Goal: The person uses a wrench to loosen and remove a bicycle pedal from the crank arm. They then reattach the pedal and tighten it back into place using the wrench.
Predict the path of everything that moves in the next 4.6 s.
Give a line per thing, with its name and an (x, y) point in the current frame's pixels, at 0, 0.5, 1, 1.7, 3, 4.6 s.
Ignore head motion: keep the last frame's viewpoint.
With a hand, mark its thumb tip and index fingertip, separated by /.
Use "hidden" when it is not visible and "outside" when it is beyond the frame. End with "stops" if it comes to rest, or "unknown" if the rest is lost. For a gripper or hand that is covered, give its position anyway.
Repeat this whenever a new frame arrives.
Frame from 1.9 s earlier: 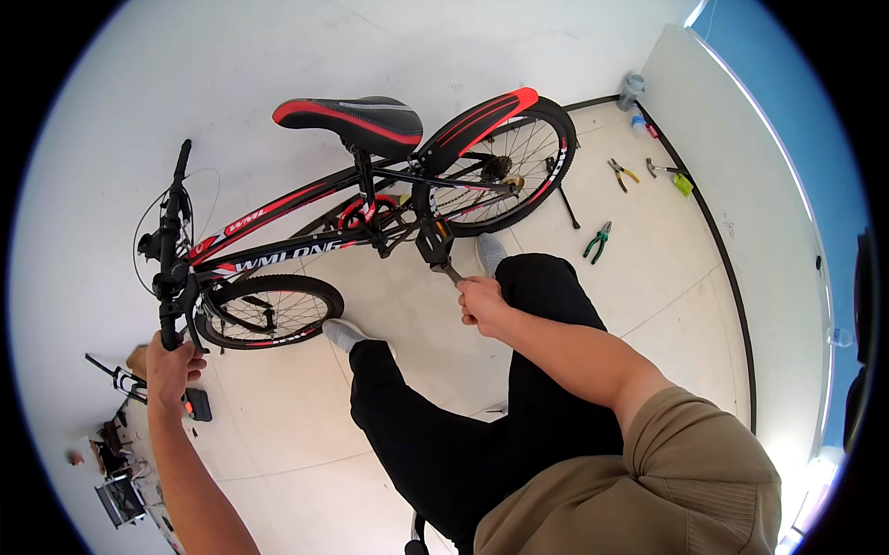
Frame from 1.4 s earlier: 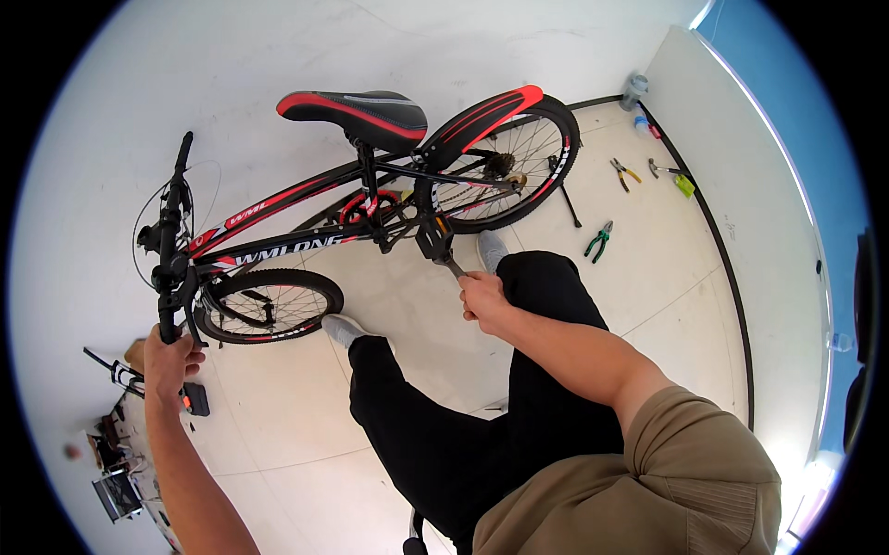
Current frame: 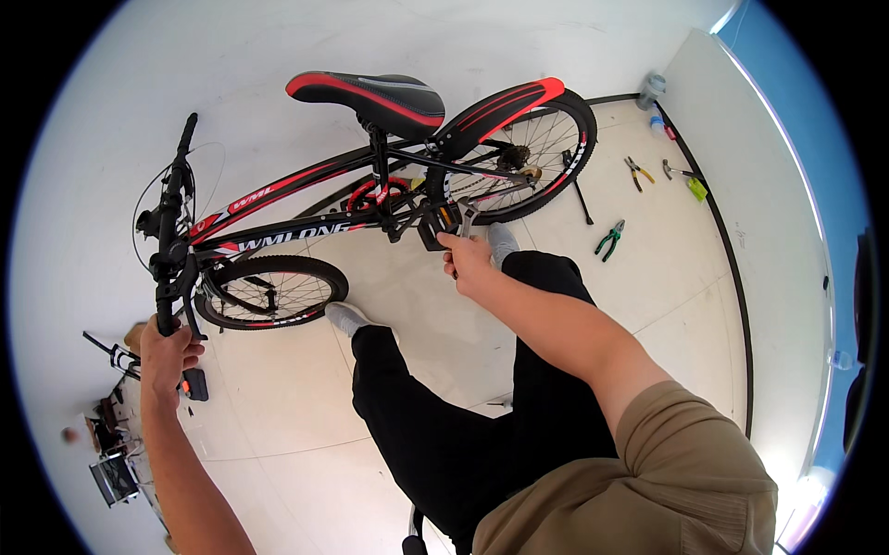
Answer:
silver adjustable wrench: (464, 233) (446, 247) (443, 248) (449, 229) (439, 238) (444, 258)
black bicycle pedal: (439, 226) (424, 229) (420, 229) (415, 230) (417, 230) (404, 232)
right hand: (438, 236)/(454, 242) (434, 236)/(434, 245) (431, 238)/(427, 244) (425, 241)/(441, 237) (418, 242)/(424, 242) (412, 262)/(416, 236)

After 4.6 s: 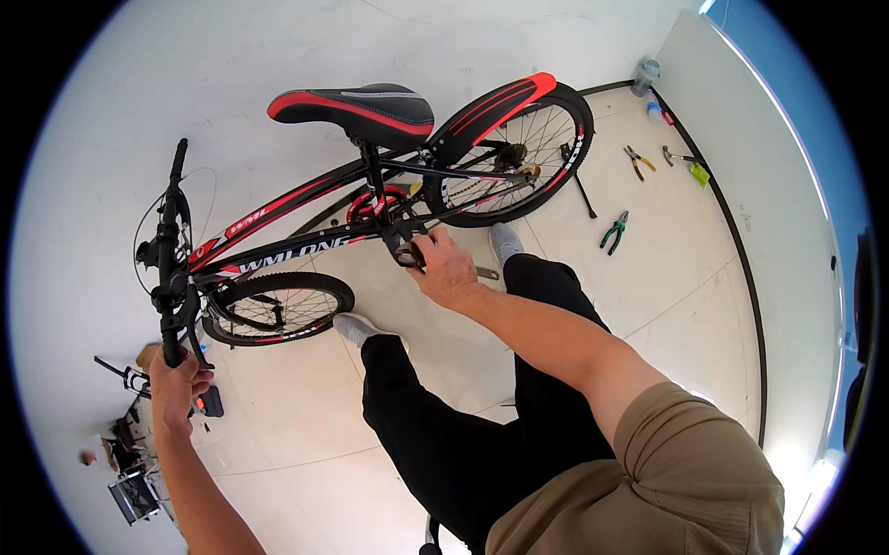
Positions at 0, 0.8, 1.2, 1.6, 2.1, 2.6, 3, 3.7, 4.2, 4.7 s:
silver adjustable wrench: (447, 265) (451, 280) (446, 280) (424, 248) (429, 253) (437, 285) (440, 285) (426, 253) (457, 271) (423, 254)
right hand: (416, 272)/(417, 245) (430, 235)/(436, 250) (429, 242)/(428, 255) (409, 260)/(427, 233) (412, 264)/(428, 251) (419, 248)/(424, 254) (422, 247)/(424, 256) (407, 263)/(420, 250) (431, 249)/(443, 242) (408, 268)/(428, 249)

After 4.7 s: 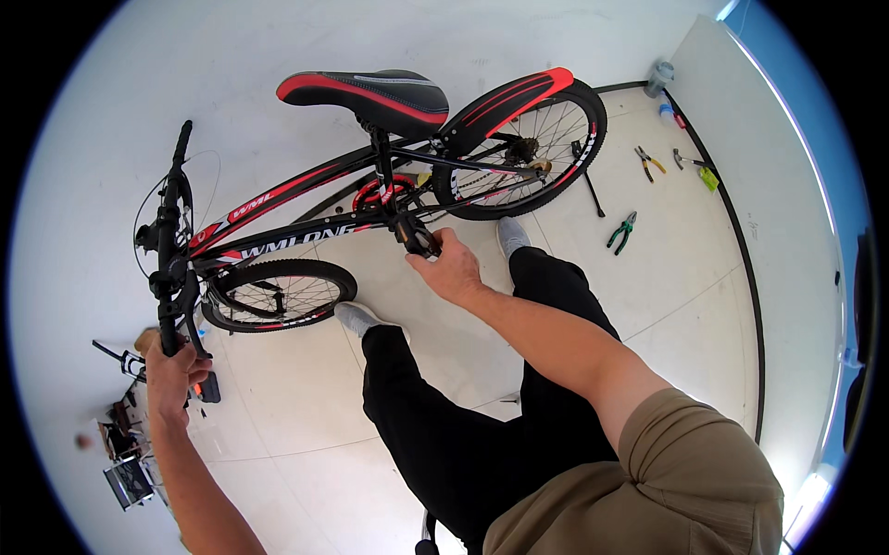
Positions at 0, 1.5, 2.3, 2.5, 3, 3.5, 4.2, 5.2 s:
silver adjustable wrench: (431, 246) (454, 272) (460, 269) (435, 239) (447, 281) (448, 277) (445, 238) (425, 253)
right hand: (414, 259)/(435, 240) (433, 240)/(443, 244) (434, 243)/(449, 244) (412, 255)/(436, 230) (416, 245)/(425, 246) (428, 239)/(434, 243) (437, 246)/(444, 237) (411, 261)/(419, 241)

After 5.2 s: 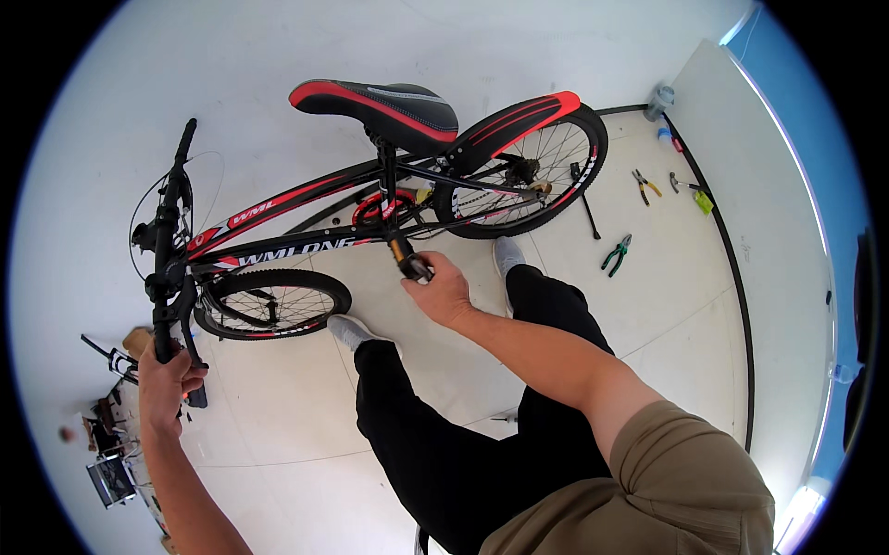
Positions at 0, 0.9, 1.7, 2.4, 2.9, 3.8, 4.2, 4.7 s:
silver adjustable wrench: (422, 271) (442, 299) (449, 279) (456, 252) (460, 275) (467, 274) (461, 278) (447, 298)
black bicycle pedal: (404, 257) (417, 250) stops
right hand: (408, 279)/(417, 259) (434, 254)/(433, 266) (418, 265)/(434, 261) (432, 254)/(447, 250) (420, 280)/(428, 256) (442, 251)/(452, 251) (424, 280)/(425, 258) (426, 264)/(433, 263)

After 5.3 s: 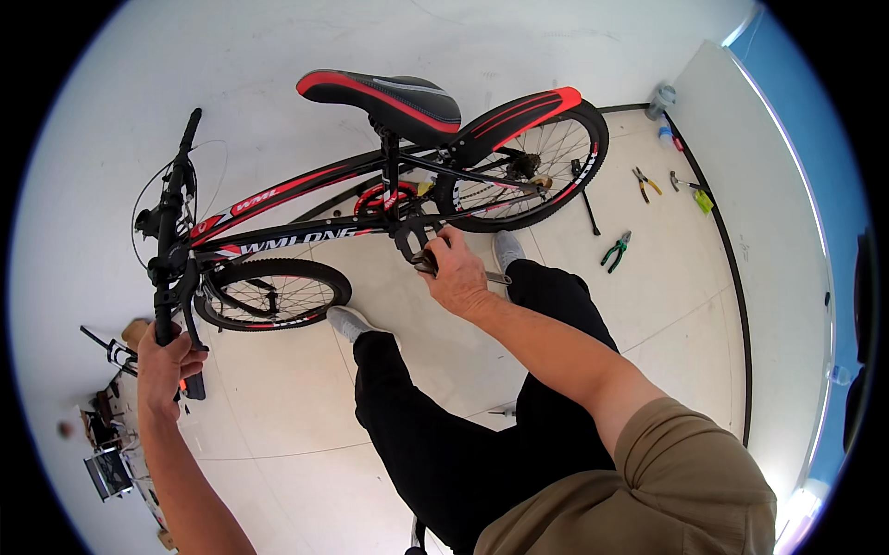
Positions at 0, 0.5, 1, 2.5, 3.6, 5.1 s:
silver adjustable wrench: (463, 272) (443, 290) (463, 272) (456, 286) (443, 296) (461, 292)
right hand: (424, 271)/(429, 247) (436, 248)/(440, 254) (425, 270)/(435, 248) (432, 254)/(440, 251) (435, 250)/(432, 256) (439, 255)/(448, 257)

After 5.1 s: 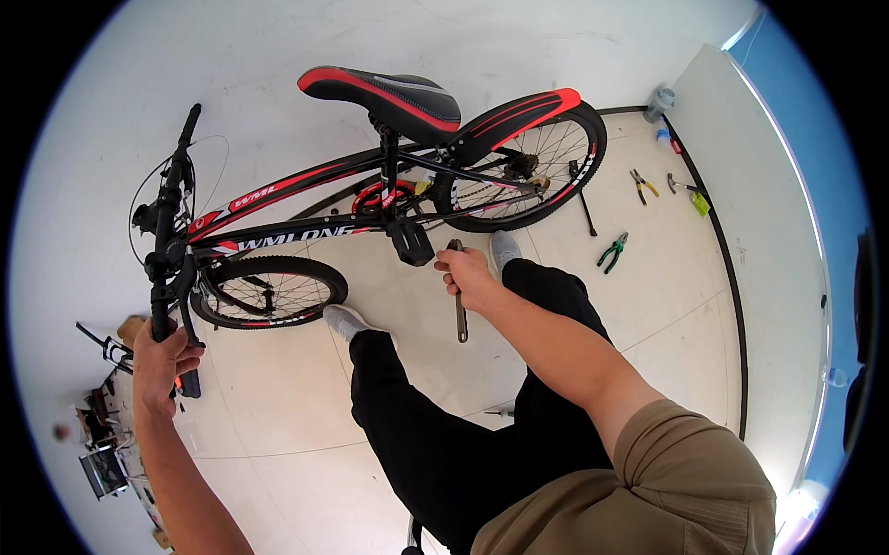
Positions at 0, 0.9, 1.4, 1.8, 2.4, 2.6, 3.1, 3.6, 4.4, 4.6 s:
silver adjustable wrench: (458, 291) (428, 253) (439, 289) (452, 287) (446, 265) (458, 327) (415, 328) (465, 336) stops
black bicycle pedal: (410, 241) (414, 241) (419, 237) (432, 237) (435, 237) (434, 236) (434, 236) (436, 252) (431, 248) (428, 246)
left hand: (180, 331)/(178, 327) (180, 330)/(179, 329) (179, 330)/(177, 328) (179, 328)/(175, 331) (181, 328)/(179, 327) (179, 325)/(177, 329) (202, 347)/(165, 337) (401, 247)/(422, 250) (409, 234)/(424, 239) (408, 227)/(418, 232)
right hand: (436, 254)/(445, 256) (409, 263)/(430, 249) (438, 242)/(441, 249) (448, 240)/(451, 249) (433, 265)/(443, 261) (428, 305)/(433, 306) (418, 328)/(415, 321) (426, 357)/(427, 359) (419, 359)/(422, 361) (419, 353)/(422, 355)

